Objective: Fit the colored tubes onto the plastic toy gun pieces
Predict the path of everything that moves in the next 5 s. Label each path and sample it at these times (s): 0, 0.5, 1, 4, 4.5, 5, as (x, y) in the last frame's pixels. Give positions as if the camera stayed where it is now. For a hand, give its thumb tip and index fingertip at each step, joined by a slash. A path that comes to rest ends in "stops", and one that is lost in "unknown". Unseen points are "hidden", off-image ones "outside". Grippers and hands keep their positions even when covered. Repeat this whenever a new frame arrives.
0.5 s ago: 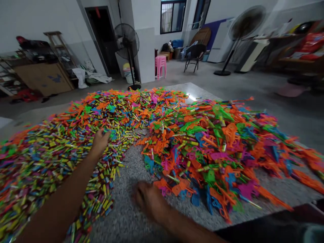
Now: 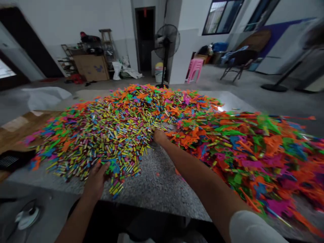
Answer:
blue and green toy gun pieces: (112, 166) (125, 166) (138, 172) hidden hidden hidden
small colored tube: hidden (143, 157) (149, 168) hidden hidden hidden
left hand: (111, 163)/(107, 164) (123, 162)/(123, 162) (140, 170)/(136, 165) unknown

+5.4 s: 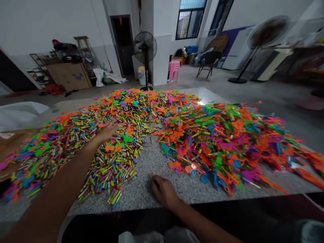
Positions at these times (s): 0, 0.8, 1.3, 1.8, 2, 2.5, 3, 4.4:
green toy gun piece: (127, 138) (127, 138) (132, 142) (140, 150) (144, 156) (150, 174) (148, 175) hidden
yellow tube: hidden hidden (145, 160) (153, 152) (152, 155) (154, 163) (154, 167) hidden
left hand: (121, 126)/(116, 120) (132, 140)/(125, 134) (131, 145)/(131, 138) (144, 153)/(139, 152) (147, 160)/(146, 158) (150, 171)/(146, 175) (151, 172)/(141, 176) (107, 152)/(103, 153)
right hand: (153, 183)/(150, 184) (145, 155)/(145, 151) (147, 164)/(147, 162) (155, 155)/(154, 153) (155, 156)/(153, 154) (157, 162)/(151, 161) (157, 166)/(156, 171) (139, 157)/(139, 155)

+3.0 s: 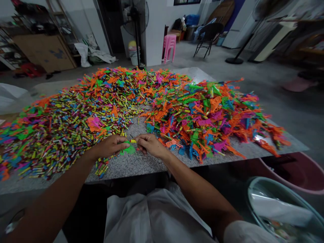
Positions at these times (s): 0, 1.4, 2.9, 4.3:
green and orange toy gun pieces: hidden (106, 133) hidden (106, 140)
left hand: (130, 146)/(122, 150) (93, 133)/(89, 134) (113, 132)/(110, 134) (106, 138)/(102, 140)
right hand: (135, 140)/(135, 145) (125, 136)/(126, 135) (122, 133)/(122, 133) (119, 139)/(121, 136)

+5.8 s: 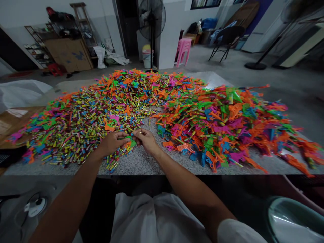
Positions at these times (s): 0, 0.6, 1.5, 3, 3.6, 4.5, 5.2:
green and orange toy gun pieces: (130, 144) (131, 152) hidden hidden hidden hidden hidden
small colored tube: (136, 134) (137, 144) hidden hidden hidden hidden hidden
orange toy gun piece: (109, 127) (109, 127) (102, 126) (122, 131) (127, 132) (159, 116) hidden
blue tube: hidden hidden hidden (132, 135) (136, 135) (164, 122) hidden
left hand: (130, 140)/(130, 139) (133, 147)/(132, 147) (106, 128)/(104, 128) (125, 134)/(125, 131) (130, 134)/(128, 132) unknown
right hand: (134, 132)/(135, 134) (135, 146)/(139, 147) (128, 155)/(127, 153) (136, 132)/(137, 133) (139, 131)/(138, 132) (168, 121)/(165, 121) (128, 149)/(127, 148)

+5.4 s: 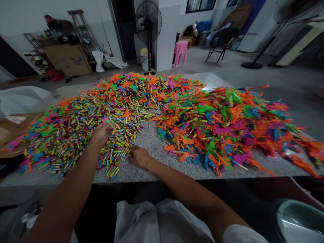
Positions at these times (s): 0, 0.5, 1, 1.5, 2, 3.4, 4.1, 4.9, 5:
pink toy gun piece: (105, 122) (123, 133) (134, 140) (136, 145) (137, 147) hidden hidden hidden hidden
yellow tube: (130, 155) (140, 132) (138, 133) (138, 137) (139, 142) hidden hidden hidden hidden
orange toy gun piece: (127, 113) (127, 113) (127, 113) (127, 113) (127, 113) (127, 115) (126, 112) (137, 128) (138, 129)
left hand: (112, 123)/(109, 123) (129, 136)/(126, 133) (135, 143)/(132, 146) (136, 144)/(134, 148) (137, 146)/(132, 152) (125, 122)/(122, 119) (128, 114)/(127, 114) (137, 129)/(135, 129) (138, 129)/(136, 129)
right hand: (130, 155)/(132, 155) (142, 135)/(143, 132) (141, 133)/(139, 131) (140, 136)/(138, 135) (142, 139)/(141, 140) (143, 133)/(142, 131) (144, 138)/(145, 137) stops

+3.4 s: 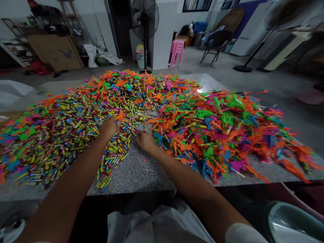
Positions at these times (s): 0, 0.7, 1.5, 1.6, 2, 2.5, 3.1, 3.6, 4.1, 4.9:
orange toy gun piece: (120, 117) (119, 116) (131, 136) (132, 138) (131, 138) (131, 139) (131, 142) (133, 143) (170, 109) hidden
left hand: (118, 125)/(115, 121) (121, 117)/(120, 117) (131, 136)/(129, 136) (132, 137)/(130, 136) (131, 138)/(131, 137) (130, 137)/(131, 137) (132, 141)/(132, 141) (134, 141)/(134, 144) (107, 127)/(105, 129) unknown
right hand: (138, 138)/(137, 135) (139, 143)/(140, 142) (137, 148)/(136, 146) (139, 148)/(137, 146) (141, 149)/(138, 145) (140, 149)/(137, 145) (141, 147)/(139, 143) (138, 147)/(140, 144) (172, 119)/(171, 117) (133, 150)/(133, 148)

